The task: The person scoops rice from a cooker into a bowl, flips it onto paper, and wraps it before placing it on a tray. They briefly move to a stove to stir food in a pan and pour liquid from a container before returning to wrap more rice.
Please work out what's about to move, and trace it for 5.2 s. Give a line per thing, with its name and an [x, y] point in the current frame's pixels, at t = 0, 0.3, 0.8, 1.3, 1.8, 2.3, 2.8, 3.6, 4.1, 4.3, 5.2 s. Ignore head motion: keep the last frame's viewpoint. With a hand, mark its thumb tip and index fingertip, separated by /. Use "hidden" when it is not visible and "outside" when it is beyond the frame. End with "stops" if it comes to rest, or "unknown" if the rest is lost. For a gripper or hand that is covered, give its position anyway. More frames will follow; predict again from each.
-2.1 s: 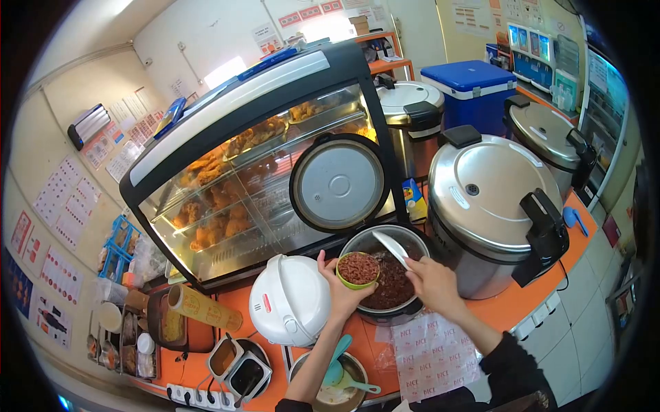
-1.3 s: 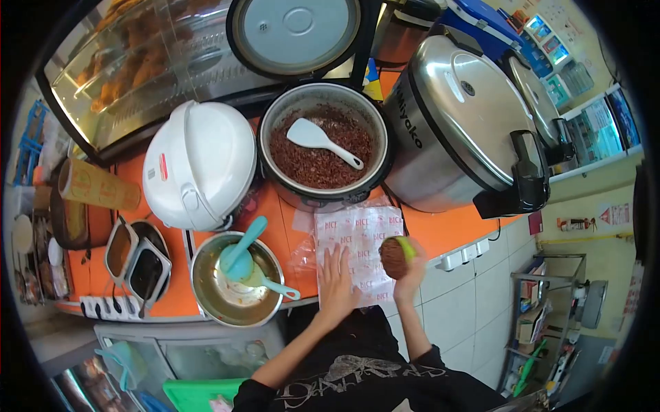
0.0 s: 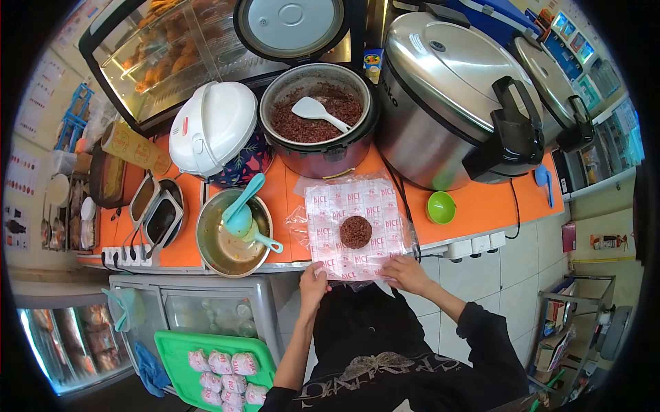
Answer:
pink-printed rice wrapping paper: [356, 232] [355, 231] [352, 216] [350, 216] [351, 218] [355, 229] [356, 228] [349, 236] [260, 354] [231, 403] hidden
left hand: [325, 273]/[319, 264] [362, 280]/[359, 268] [324, 236]/[320, 227] [352, 236]/[334, 235] [357, 234]/[336, 234] [338, 241]/[333, 230] [338, 231]/[337, 222] [341, 239]/[343, 227] [272, 346]/[272, 340] [233, 392]/[237, 382] [210, 378]/[206, 376]
right hand: [386, 278]/[385, 272] [385, 276]/[389, 267] [391, 230]/[392, 223] [370, 200]/[371, 195] [370, 209]/[368, 200] [381, 251]/[377, 244] [370, 226]/[368, 214] [344, 231]/[358, 222] [271, 339]/[271, 329] [241, 399]/[230, 388] [444, 211]/[449, 207]

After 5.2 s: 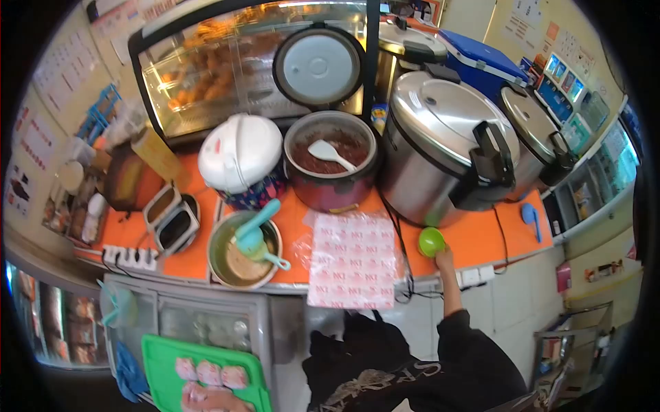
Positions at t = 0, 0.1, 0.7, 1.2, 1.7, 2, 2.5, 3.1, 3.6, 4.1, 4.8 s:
small green bowl: [431, 243] [418, 248] [291, 200] [286, 189] [285, 181] [290, 186] [298, 186] [283, 114] [325, 171] [336, 145] [302, 121]
white rice paddle: [329, 153] [329, 153] [330, 157] [337, 156] [345, 128] [355, 145] [334, 140] [348, 149] [344, 156] [341, 163] [315, 139]
left hand: [200, 380]/[195, 378] [250, 332]/[233, 319] [318, 216]/[277, 189] [307, 208]/[283, 183] [307, 205]/[285, 175] [309, 212]/[295, 178] [317, 208]/[303, 178] [296, 136]/[270, 98] [318, 183]/[345, 155] [333, 162]/[343, 121] [319, 139]/[288, 98]
right hand: [435, 246]/[440, 244] [423, 250]/[426, 244] [334, 160]/[340, 150] [336, 156]/[344, 155] [349, 126]/[350, 118] [353, 147]/[357, 148] [335, 138]/[339, 138] [354, 142]/[356, 145] [353, 157]/[357, 159] [338, 160]/[341, 161] [326, 141]/[326, 128]

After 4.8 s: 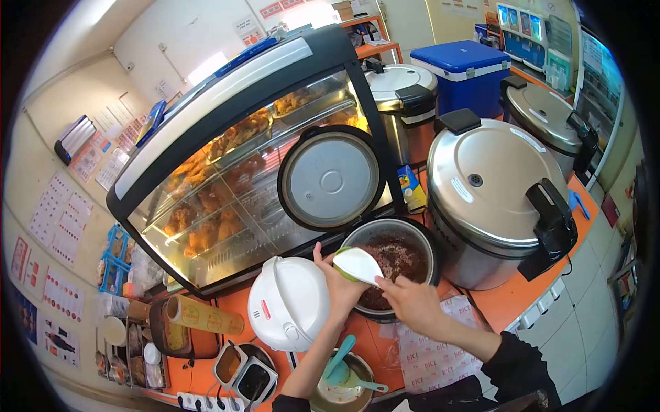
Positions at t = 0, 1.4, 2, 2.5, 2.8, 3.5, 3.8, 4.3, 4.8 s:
small green bowl: [349, 266] [431, 350] [507, 295] stops
white rice paddle: [365, 268] [387, 257] stops
left hand: [374, 276]/[321, 244] [421, 362]/[413, 344] [419, 389]/[416, 383] [454, 380]/[449, 375] [420, 374]/[416, 371] [437, 359]/[422, 360] [439, 358]/[422, 359] [440, 356]/[422, 359] [423, 366]/[425, 359]
right hand: [389, 290]/[383, 274] [433, 363]/[425, 345] [482, 355]/[485, 344] [470, 373]/[472, 363] [480, 353]/[474, 344] [447, 321]/[447, 315] [448, 324]/[449, 320] [454, 321]/[450, 319] [466, 353]/[460, 351]

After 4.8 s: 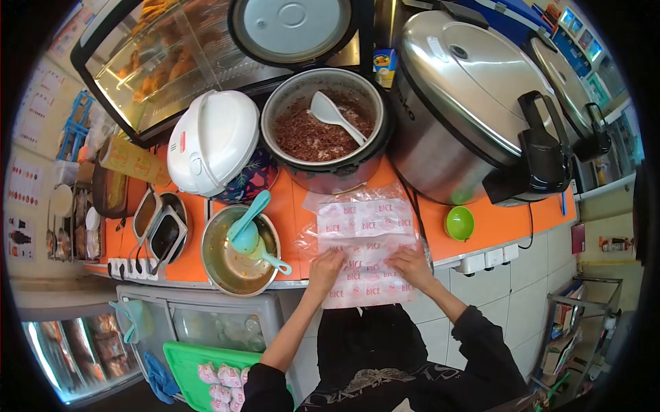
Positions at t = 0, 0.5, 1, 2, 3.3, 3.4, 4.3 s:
small green bowl: [459, 224] [459, 224] [459, 224] [459, 224] [330, 254] [320, 244] [350, 216]
white rice paddle: [333, 114] [333, 114] [333, 114] hidden [330, 115] [336, 115] [323, 138]
pink-printed rice wrapping paper: [366, 256] [362, 248] [364, 251] outside hidden hidden hidden
left hand: [341, 261]/[345, 254] [344, 245]/[345, 235] [350, 247]/[348, 240] outside [342, 283]/[289, 263] [326, 267]/[264, 246] [306, 219]/[285, 174]
right hand: [394, 268]/[388, 261] [376, 239]/[375, 229] [376, 256]/[379, 240] outside [331, 149]/[332, 138] [338, 111]/[339, 112] [307, 122]/[311, 123]

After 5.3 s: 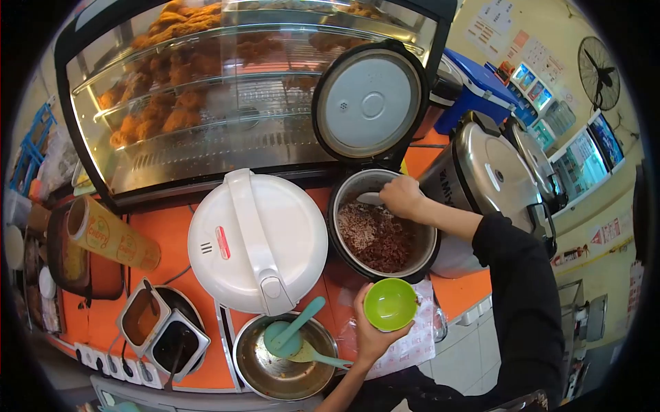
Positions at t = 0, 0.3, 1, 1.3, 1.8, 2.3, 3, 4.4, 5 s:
small green bowl: [391, 305] [394, 307] [398, 311] [390, 311] [416, 213] [425, 224] [395, 315] [409, 232] [446, 320]
white rice paddle: [373, 199] [394, 211] [381, 238] [388, 226] [390, 179] [389, 224] [350, 218] [397, 215] [362, 235]
left hand: [412, 323]/[372, 286] [414, 325]/[375, 290] [415, 327]/[380, 291] [409, 318]/[353, 292] [414, 228]/[366, 169] [427, 238]/[388, 179] [408, 329]/[362, 288] [420, 250]/[370, 197] [452, 333]/[413, 310]
right hand: [394, 207]/[396, 207] [409, 217]/[414, 212] [385, 237]/[387, 236] [394, 218]/[399, 221] [428, 173]/[433, 166] [440, 265]/[435, 241] [374, 211]/[380, 203] [446, 262]/[443, 247] [447, 296]/[424, 294]

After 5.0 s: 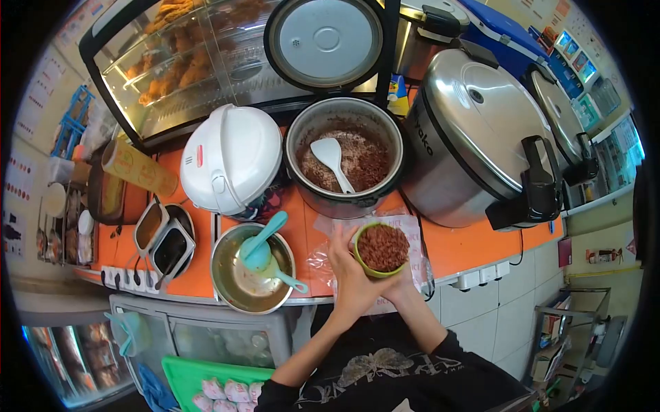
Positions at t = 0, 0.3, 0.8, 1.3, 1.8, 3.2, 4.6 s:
small green bowl: [382, 250] [372, 264] [434, 269] [455, 244] stops
pink-printed rice wrapping paper: [403, 257] [403, 257] [403, 257] [393, 286] [394, 284] [386, 250] [397, 257]
left hand: [395, 273]/[337, 224] [362, 291]/[352, 249] [357, 301]/[341, 282] [344, 306]/[344, 298] [384, 305]/[382, 300] [371, 278]/[360, 275] [362, 256]/[364, 248]
right hand: [400, 228]/[375, 221] [368, 268]/[372, 251] [420, 276]/[434, 256] [406, 310]/[406, 304] [401, 305]/[406, 295] [385, 237]/[380, 224] [393, 262]/[392, 253]

